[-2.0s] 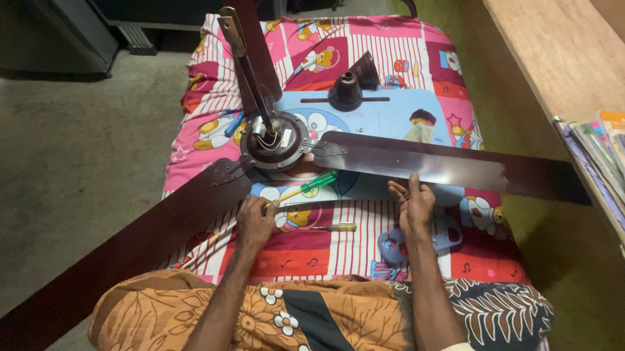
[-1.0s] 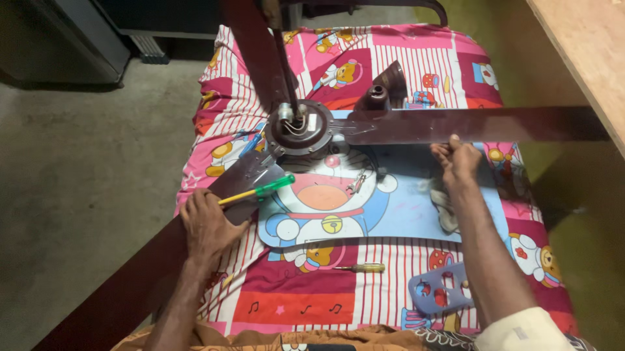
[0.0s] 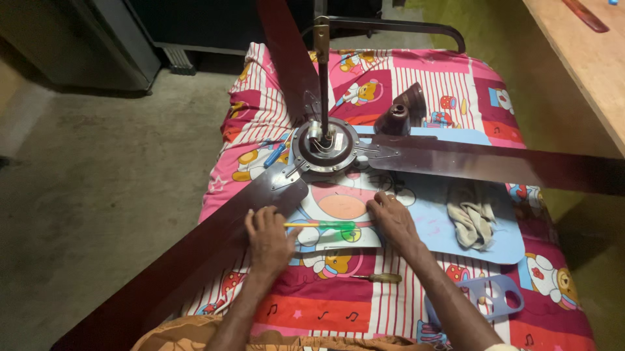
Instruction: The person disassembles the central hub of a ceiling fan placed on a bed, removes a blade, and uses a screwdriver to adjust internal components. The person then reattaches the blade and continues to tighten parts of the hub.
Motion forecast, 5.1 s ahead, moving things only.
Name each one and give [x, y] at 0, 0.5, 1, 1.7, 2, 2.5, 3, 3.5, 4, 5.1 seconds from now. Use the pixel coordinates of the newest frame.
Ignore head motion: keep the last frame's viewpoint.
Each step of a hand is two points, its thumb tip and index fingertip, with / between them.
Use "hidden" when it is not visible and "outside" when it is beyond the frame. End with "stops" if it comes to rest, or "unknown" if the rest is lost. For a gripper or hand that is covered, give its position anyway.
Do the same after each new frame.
maroon ceiling fan: [325, 147] [325, 147] [325, 147] [321, 161] [326, 177] [331, 177] [326, 177] stops
green-handled screwdriver with yellow shaft: [312, 225] [348, 223] [329, 229] stops
metal wrench: [382, 195] [386, 197] [390, 206] [392, 222] [384, 196] [365, 132] [368, 136] [367, 134] [367, 131] [381, 206]
brass shackle plate: [322, 39] [322, 39] [322, 39] [315, 68] [330, 82] [339, 99] [337, 101] [336, 99] [339, 101] [340, 84]
left hand: [301, 228]/[283, 221] [329, 229]/[325, 221] [306, 47]/[282, 19] [314, 85]/[322, 79] [325, 102]/[335, 91] [325, 104]/[344, 100] [324, 107]/[348, 105] [321, 105]/[348, 104] [328, 112]/[334, 101] [328, 83]/[341, 66]
right hand: [374, 215]/[370, 206] [396, 206]/[397, 195] [400, 215]/[400, 210] [389, 234]/[387, 226] [389, 211]/[386, 202] [373, 138]/[370, 129] [371, 146]/[366, 132] [363, 110]/[352, 111] [391, 122]/[401, 102] [385, 181]/[378, 175]

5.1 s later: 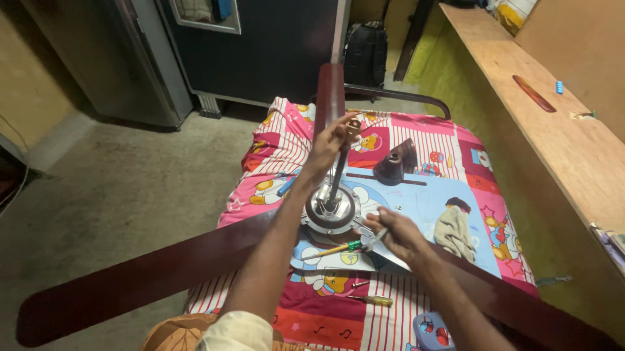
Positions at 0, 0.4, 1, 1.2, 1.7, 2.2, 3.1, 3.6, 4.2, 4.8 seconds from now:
metal wrench: [379, 236] [355, 255] [376, 170] [373, 169] hidden hidden hidden hidden hidden hidden
brass shackle plate: [353, 130] [336, 123] [346, 142] stops
left hand: [344, 128]/[353, 118] [339, 121]/[344, 115] [342, 147]/[350, 131] [339, 152]/[350, 140] [338, 153]/[354, 149] [339, 154]/[346, 145] [339, 153]/[346, 142] [341, 153]/[346, 140] [348, 163]/[346, 141] [342, 154]/[346, 141]
right hand: [383, 213]/[377, 209] [349, 238]/[345, 236] [358, 167]/[356, 164] [360, 171]/[358, 167] [351, 148]/[349, 146] [350, 170]/[348, 161] [366, 148]/[352, 156] [365, 157]/[349, 161] [354, 156]/[341, 162] [353, 154]/[349, 155]

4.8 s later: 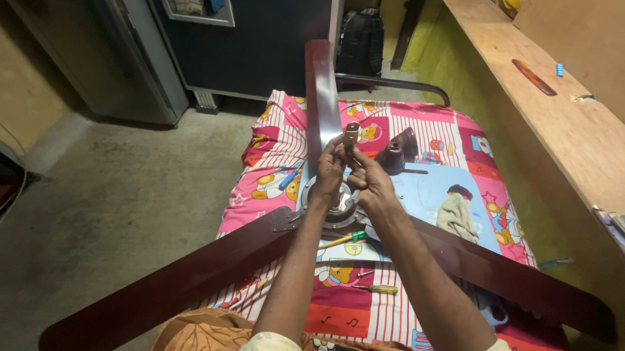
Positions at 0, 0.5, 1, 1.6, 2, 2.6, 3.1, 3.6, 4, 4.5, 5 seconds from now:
right hand: [357, 147]/[352, 149] [358, 152]/[353, 156] [355, 151]/[353, 151] [355, 150]/[349, 153] [364, 149]/[356, 154] [347, 153]/[355, 151] [363, 150]/[349, 153] [351, 162]/[356, 155] [362, 192]/[364, 187] [423, 207]/[421, 202] [421, 194]/[421, 187]

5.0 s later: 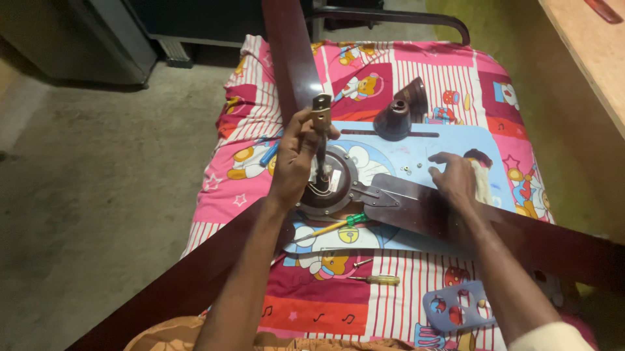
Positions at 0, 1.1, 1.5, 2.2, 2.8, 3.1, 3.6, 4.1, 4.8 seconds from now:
brass shackle plate: [321, 116] [310, 109] [297, 99] [350, 187] [377, 232] [428, 170] [429, 184] stops
brass shackle plate: [321, 100] [304, 93] [296, 83] [287, 225] [281, 315] [311, 286] [358, 241] [403, 197] [414, 183]
left hand: [313, 129]/[323, 112] [299, 102]/[317, 105] [297, 98]/[311, 93] [287, 197]/[309, 210] [356, 251]/[355, 235] [302, 300]/[286, 281] [297, 287]/[296, 278] [405, 184]/[403, 174] [399, 183]/[382, 183]
right hand: [430, 169]/[430, 159] [310, 126]/[321, 97] [295, 116]/[296, 102] [371, 243]/[363, 241] [380, 236]/[375, 247] [430, 173]/[433, 181] [436, 172]/[442, 173] [448, 250]/[452, 240] [448, 255]/[451, 242]

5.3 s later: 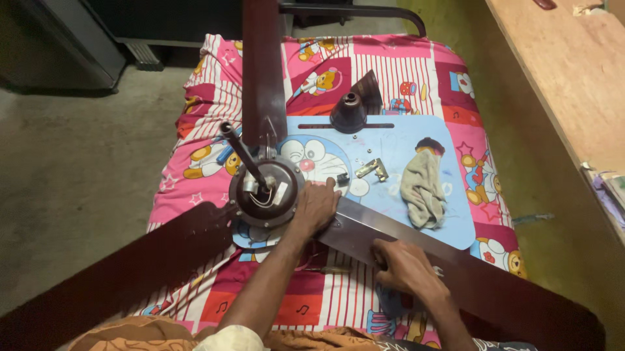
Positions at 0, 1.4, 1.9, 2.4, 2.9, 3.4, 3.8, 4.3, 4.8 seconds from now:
maroon ceiling fan: [266, 192] [263, 195] [260, 199] [254, 197] [257, 194] [256, 188] [256, 188] [255, 195] [259, 193]
green-handled screwdriver with yellow shaft: hidden hidden hidden hidden [258, 250] [268, 236] [280, 217] [302, 207] [300, 204]
metal wrench: [430, 269] hidden hidden hidden hidden hidden hidden hidden [315, 268]
left hand: [340, 191]/[331, 187] [250, 157]/[250, 148] [259, 156]/[235, 153] [251, 153]/[234, 152] [250, 161]/[241, 151] [265, 196]/[274, 198] [265, 188]/[276, 186] [252, 182]/[240, 168] [262, 187]/[265, 175]
right hand: [383, 271]/[383, 258] [347, 267]/[336, 256] [312, 282]/[302, 260] [281, 254]/[278, 228] [267, 260]/[264, 249] [272, 233]/[271, 223] [300, 247]/[307, 228] [322, 219]/[324, 211] [320, 217]/[320, 209]

